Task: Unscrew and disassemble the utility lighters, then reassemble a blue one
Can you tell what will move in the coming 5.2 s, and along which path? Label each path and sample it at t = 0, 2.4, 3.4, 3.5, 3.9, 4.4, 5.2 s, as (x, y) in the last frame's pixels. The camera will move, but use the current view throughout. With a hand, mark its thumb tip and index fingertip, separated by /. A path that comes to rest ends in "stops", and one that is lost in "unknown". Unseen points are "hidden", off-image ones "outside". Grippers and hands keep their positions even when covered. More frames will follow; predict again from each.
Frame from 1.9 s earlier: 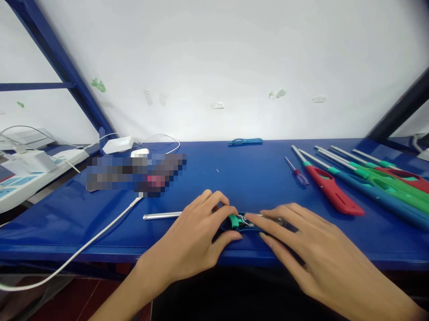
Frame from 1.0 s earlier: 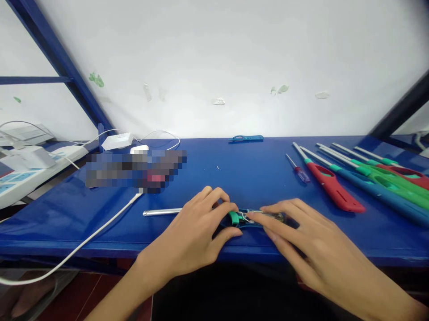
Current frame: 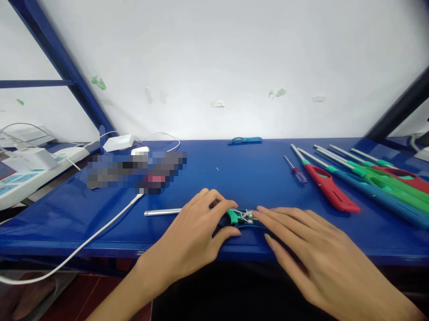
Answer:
blue utility lighter body with metal nozzle: (231, 218) (226, 217) (226, 217) (226, 217) (225, 216) (227, 218) (223, 218)
blue lighter casing half: (246, 141) (244, 142) (239, 166) (238, 166) (238, 167) (244, 182) (247, 216)
left hand: (238, 228)/(238, 210) (213, 211)/(220, 213) (215, 212)/(221, 213) (215, 212)/(221, 209) (215, 213)/(224, 212) (215, 214)/(222, 206) (203, 211)/(216, 207)
right hand: (276, 241)/(255, 216) (246, 147)/(244, 140) (239, 164)/(229, 161) (240, 161)/(228, 162) (236, 170)/(227, 163) (242, 197)/(234, 177) (242, 228)/(232, 210)

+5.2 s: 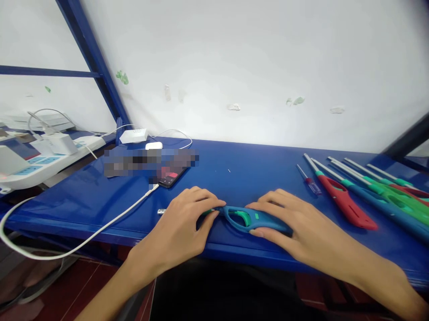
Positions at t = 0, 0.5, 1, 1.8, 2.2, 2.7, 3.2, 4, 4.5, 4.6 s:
blue lighter casing half: (259, 219) (263, 216) (263, 216) (262, 216) (263, 216) (266, 212) (264, 215) (261, 218) stops
left hand: (217, 210)/(229, 207) (216, 214)/(223, 204) (202, 212)/(226, 214) (208, 210)/(228, 213) (206, 212)/(227, 216) (202, 214)/(227, 216) (204, 214)/(228, 215) (212, 210)/(224, 202) (212, 208)/(227, 198) (212, 208)/(226, 202)
right hand: (255, 231)/(244, 212) (264, 229)/(253, 210) (263, 228)/(253, 210) (263, 226)/(252, 211) (263, 226)/(252, 210) (266, 224)/(256, 207) (268, 226)/(253, 202) (266, 228)/(250, 207) stops

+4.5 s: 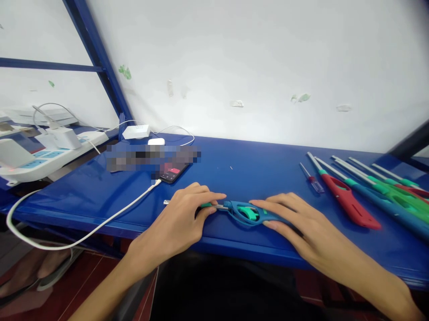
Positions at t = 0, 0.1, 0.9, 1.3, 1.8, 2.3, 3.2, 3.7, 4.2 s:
blue utility lighter body with metal nozzle: (237, 213) (237, 213) (238, 214) (238, 215) (240, 222) (242, 220) (244, 219) (236, 208) (230, 205)
blue lighter casing half: (261, 214) (261, 214) (260, 216) (261, 216) (265, 224) (266, 222) (269, 223) (258, 208) (260, 206)
left hand: (214, 204)/(229, 195) (213, 204)/(228, 198) (214, 205)/(229, 203) (220, 214)/(232, 211) (226, 215)/(229, 220) (224, 214)/(236, 209) (232, 225)/(243, 210) (227, 202)/(231, 206) (248, 217)/(254, 210)
right hand: (267, 224)/(251, 205) (267, 224)/(250, 205) (264, 228)/(246, 206) (268, 226)/(247, 205) (265, 227)/(254, 211) (267, 220)/(263, 211) (271, 231)/(259, 220) (257, 206)/(251, 203) (285, 169)/(277, 169)

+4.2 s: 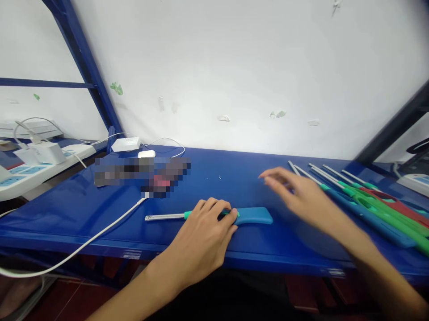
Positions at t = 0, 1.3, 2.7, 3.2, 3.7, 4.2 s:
blue utility lighter body with metal nozzle: (218, 215) (217, 218) (216, 217) (218, 226) stops
blue lighter casing half: (245, 215) (244, 217) (243, 216) (247, 226) (249, 231) (249, 231)
tiny silver screw: (220, 177) hidden (245, 187) (280, 214) (265, 223) (267, 224)
left hand: (235, 226)/(240, 219) (234, 226)/(239, 219) (234, 227)/(238, 221) (228, 221)/(233, 227) (242, 232)/(238, 223) (243, 233)/(239, 221)
right hand: (265, 179)/(260, 179) (215, 173)/(217, 168) (247, 188)/(246, 190) (279, 213)/(286, 215) (266, 220)/(270, 226) (272, 221)/(269, 226)

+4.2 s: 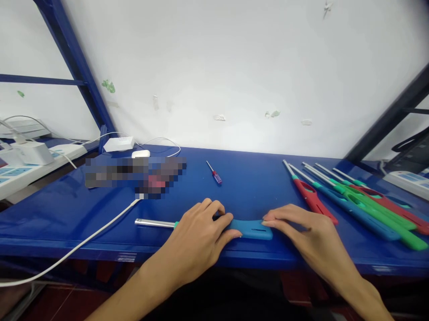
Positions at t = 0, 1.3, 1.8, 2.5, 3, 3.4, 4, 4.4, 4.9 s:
small screwdriver with purple-red handle: (214, 174) (214, 174) (214, 174) (214, 174) (213, 173) (246, 167) (297, 200) (292, 200) (288, 201)
right hand: (268, 219)/(265, 224) (277, 238)/(265, 231) (278, 237)/(265, 232) (272, 230)/(264, 222) (212, 179)/(216, 169) (244, 173)/(238, 170) (314, 179)/(301, 191) (305, 181)/(295, 194) (300, 184)/(292, 195)

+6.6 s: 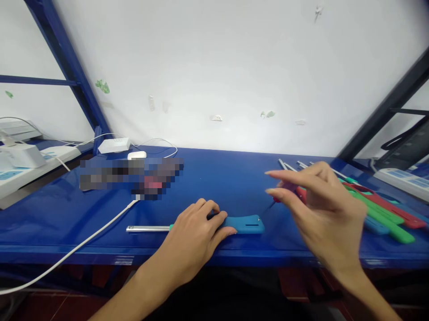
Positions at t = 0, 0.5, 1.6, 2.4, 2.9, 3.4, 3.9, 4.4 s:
small screwdriver with purple-red handle: (278, 200) (269, 199) (273, 200) (275, 200) (277, 200) (272, 197) (267, 197) (268, 196)
right hand: (276, 185)/(271, 172) (275, 186)/(260, 170) (276, 183)/(260, 172) (266, 192)/(265, 179) (272, 191)/(261, 189) (274, 180)/(252, 166) (262, 187)/(254, 178) (262, 188)/(253, 174)

